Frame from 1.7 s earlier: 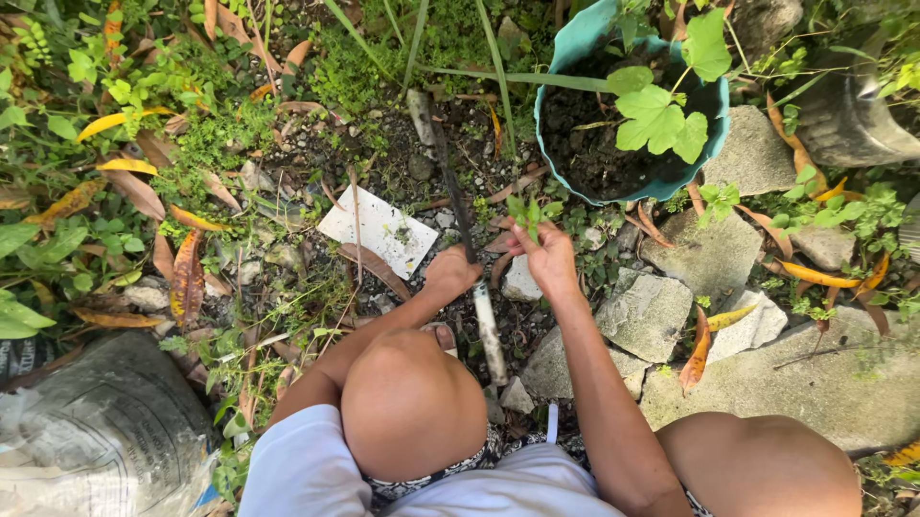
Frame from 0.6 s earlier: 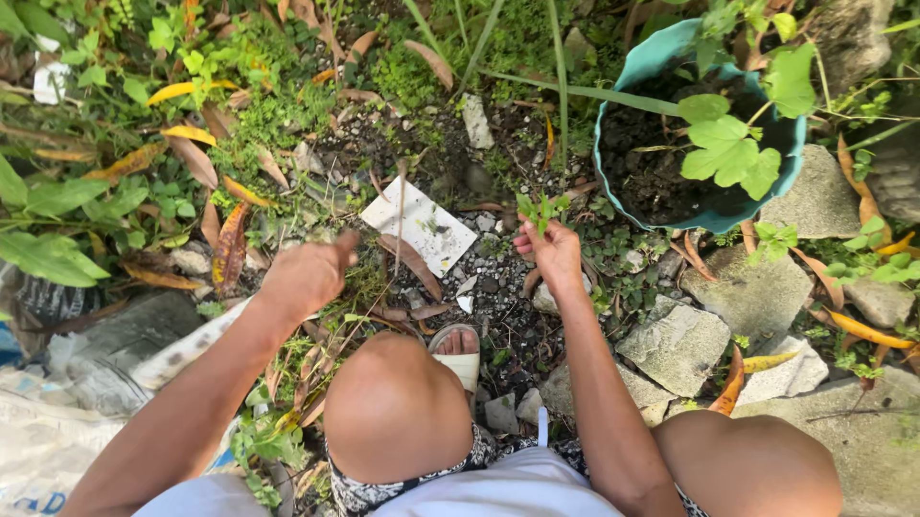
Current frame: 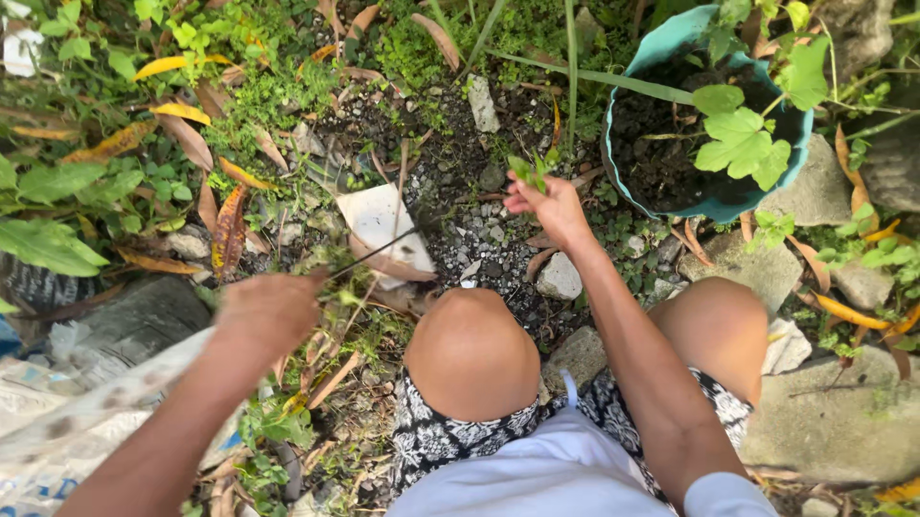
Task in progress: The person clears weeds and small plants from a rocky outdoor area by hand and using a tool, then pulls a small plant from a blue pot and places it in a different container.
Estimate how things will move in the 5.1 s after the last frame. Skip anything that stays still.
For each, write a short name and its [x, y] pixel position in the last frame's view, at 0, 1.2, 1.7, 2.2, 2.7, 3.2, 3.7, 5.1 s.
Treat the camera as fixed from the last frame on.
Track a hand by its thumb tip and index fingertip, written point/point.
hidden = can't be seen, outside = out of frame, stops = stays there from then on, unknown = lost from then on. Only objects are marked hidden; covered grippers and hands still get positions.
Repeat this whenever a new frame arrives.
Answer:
machete with white handle: [280, 299] [390, 301] [367, 320] [403, 300] [378, 322] [400, 295] [396, 314] [385, 290]
small green seedling: [529, 175] [519, 168] [529, 157] [516, 149] [510, 150] [502, 151] [496, 153] [503, 170]
left hand: [311, 283]/[310, 282] [393, 289]/[401, 271] [369, 315]/[379, 296] [414, 292]/[414, 268] [363, 346]/[383, 296] [402, 293]/[404, 269] [393, 330]/[409, 279] [379, 307]/[396, 258]
right hand: [521, 183]/[511, 179] [507, 177]/[497, 176] [514, 169]/[505, 163] [503, 158]/[496, 151] [497, 160]/[491, 158] [494, 162]/[489, 158] [499, 169]/[494, 170] [507, 187]/[506, 186]

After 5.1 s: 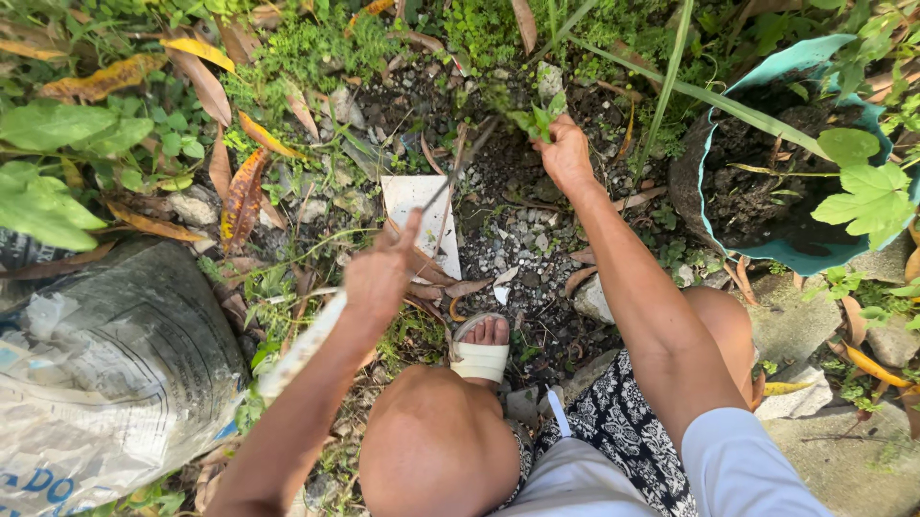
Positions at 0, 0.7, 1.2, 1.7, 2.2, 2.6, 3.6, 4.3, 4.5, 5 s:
machete with white handle: [394, 244] [423, 286] [390, 229] [383, 240] [417, 265] [369, 274] [408, 263] [416, 284] [412, 304] [405, 297]
small green seedling: [538, 122] [548, 129] [556, 118] [559, 128] [541, 139] [549, 133] [543, 134] [526, 148] [522, 154] [544, 143]
left hand: [386, 260]/[411, 211] [423, 294]/[427, 267] [391, 230]/[403, 204] [378, 251]/[411, 207] [414, 274]/[420, 249] [374, 277]/[378, 249] [407, 272]/[423, 233] [421, 286]/[424, 262] [413, 307]/[415, 284] [408, 300]/[419, 270]
right hand: [538, 142]/[537, 142] [547, 155]/[550, 147] [546, 166]/[557, 153] [558, 159]/[550, 126] [558, 170]/[542, 142] [562, 165]/[548, 158] [561, 171]/[544, 139] [553, 180]/[545, 155] [547, 174]/[534, 153] [572, 180]/[563, 139]

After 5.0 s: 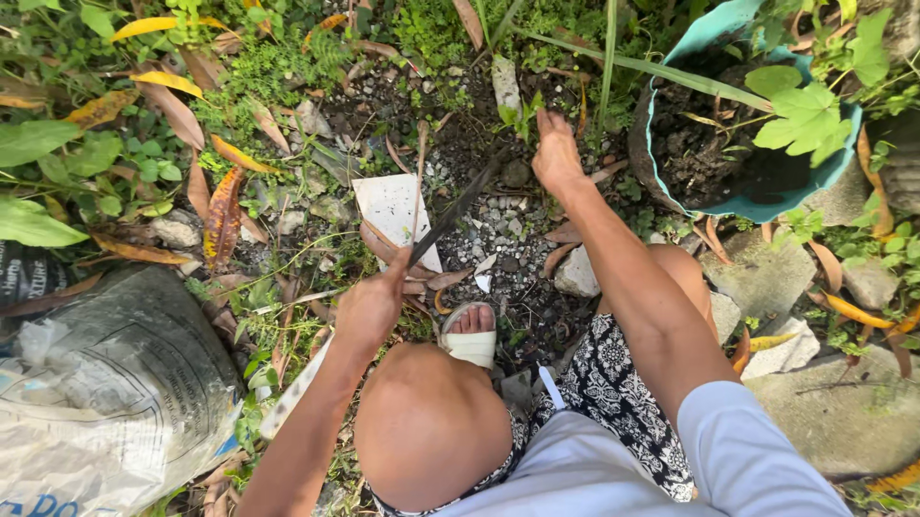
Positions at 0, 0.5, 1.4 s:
machete with white handle: [394, 277] [396, 277] [432, 146]
left hand: [397, 280]/[406, 250] [398, 277]/[400, 250] [439, 104]/[441, 90]
right hand: [553, 152]/[540, 113] [532, 137]/[521, 117] [493, 213]/[501, 113]

